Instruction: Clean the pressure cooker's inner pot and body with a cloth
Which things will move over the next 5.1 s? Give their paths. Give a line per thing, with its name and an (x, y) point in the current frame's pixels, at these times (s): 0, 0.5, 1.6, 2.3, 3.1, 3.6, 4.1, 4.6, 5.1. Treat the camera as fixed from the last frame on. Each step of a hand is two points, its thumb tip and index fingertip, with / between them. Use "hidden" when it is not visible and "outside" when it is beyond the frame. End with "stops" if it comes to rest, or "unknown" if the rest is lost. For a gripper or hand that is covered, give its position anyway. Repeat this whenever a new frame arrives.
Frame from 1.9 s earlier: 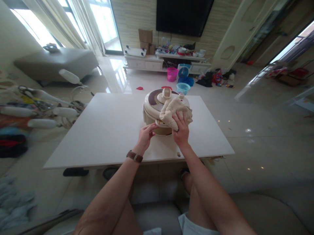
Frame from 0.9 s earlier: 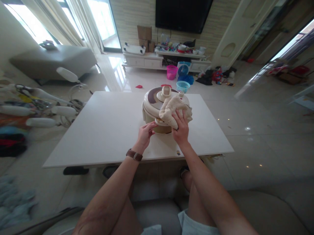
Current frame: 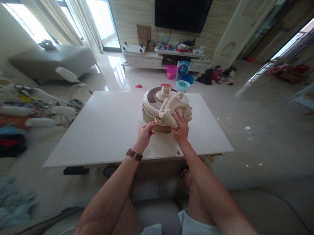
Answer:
beige cloth with patterned patch: (175, 110) (175, 110) (178, 107) (186, 120) (183, 126) (182, 127) (173, 132) (183, 126) (184, 124)
left hand: (156, 124)/(156, 123) (156, 124)/(156, 123) (159, 125)/(160, 125) (156, 125)/(159, 125) (156, 126)/(160, 125) (156, 125)/(160, 125) (144, 120)/(148, 119) (145, 120)/(148, 120) (162, 152)/(161, 148)
right hand: (174, 124)/(170, 113) (174, 125)/(170, 113) (177, 121)/(174, 110) (180, 125)/(181, 121) (180, 126)/(180, 124) (179, 126)/(180, 124) (176, 127)/(175, 128) (181, 124)/(180, 123) (182, 123)/(183, 121)

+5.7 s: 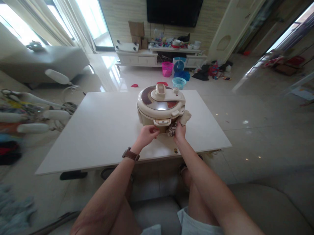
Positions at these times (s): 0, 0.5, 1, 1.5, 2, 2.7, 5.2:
beige cloth with patterned patch: (180, 123) (178, 124) (179, 124) (179, 124) (179, 124) (179, 124) (173, 129)
left hand: (160, 132)/(159, 133) (160, 123)/(157, 129) stops

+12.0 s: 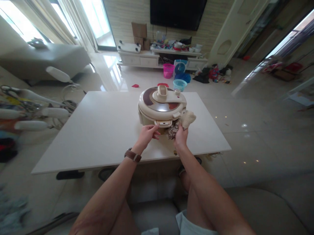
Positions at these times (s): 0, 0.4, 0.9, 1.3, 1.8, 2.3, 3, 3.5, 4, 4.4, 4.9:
cream and brown pressure cooker: (162, 108) (161, 108) (153, 111) (149, 111) (147, 113) (144, 113) (129, 108) (129, 108) (137, 112) (140, 112) (152, 112)
beige cloth with patterned patch: (183, 123) (186, 126) (183, 122) (189, 118) (189, 119) (188, 119) (167, 125) (147, 130) (124, 115) (125, 114) (137, 112)
left hand: (162, 124)/(160, 130) (158, 124)/(158, 129) (130, 121)/(132, 124) (145, 123)/(144, 127) (136, 124)/(134, 128) (123, 116)/(124, 123) (139, 123)/(151, 131) (143, 131)/(143, 128) (128, 126)/(126, 119) (139, 125)/(131, 112) (146, 122)/(142, 109)
right hand: (179, 123)/(180, 121) (186, 125)/(187, 124) (184, 120)/(184, 119) (189, 117)/(190, 116) stops

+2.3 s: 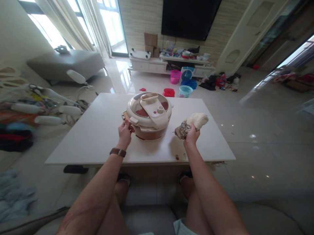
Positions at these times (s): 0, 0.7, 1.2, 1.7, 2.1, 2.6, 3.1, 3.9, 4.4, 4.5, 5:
cream and brown pressure cooker: (150, 116) (139, 110) (139, 110) (145, 114) (147, 114) (158, 115) (161, 115) stops
beige cloth with patterned patch: (192, 125) (171, 128) (152, 132) (131, 116) (132, 115) (143, 114) (119, 111) (134, 114) (142, 116) stops
left hand: (130, 117)/(130, 124) (144, 124)/(155, 133) (147, 132)/(148, 129) (134, 126)/(133, 120) (144, 126)/(138, 114) (151, 124)/(148, 111) (118, 115)/(115, 113) unknown

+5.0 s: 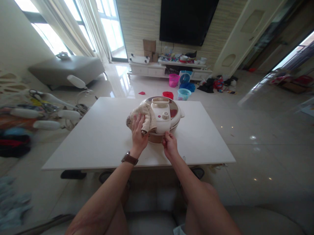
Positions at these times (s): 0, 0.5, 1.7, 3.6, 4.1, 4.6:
beige cloth with patterned patch: (141, 119) hidden (144, 119) hidden (150, 136) (143, 130)
right hand: (166, 129)/(167, 137) (166, 130)/(167, 137) (166, 130)/(167, 137) (175, 127)/(174, 127) (176, 126)/(176, 122) (176, 125)/(176, 122)

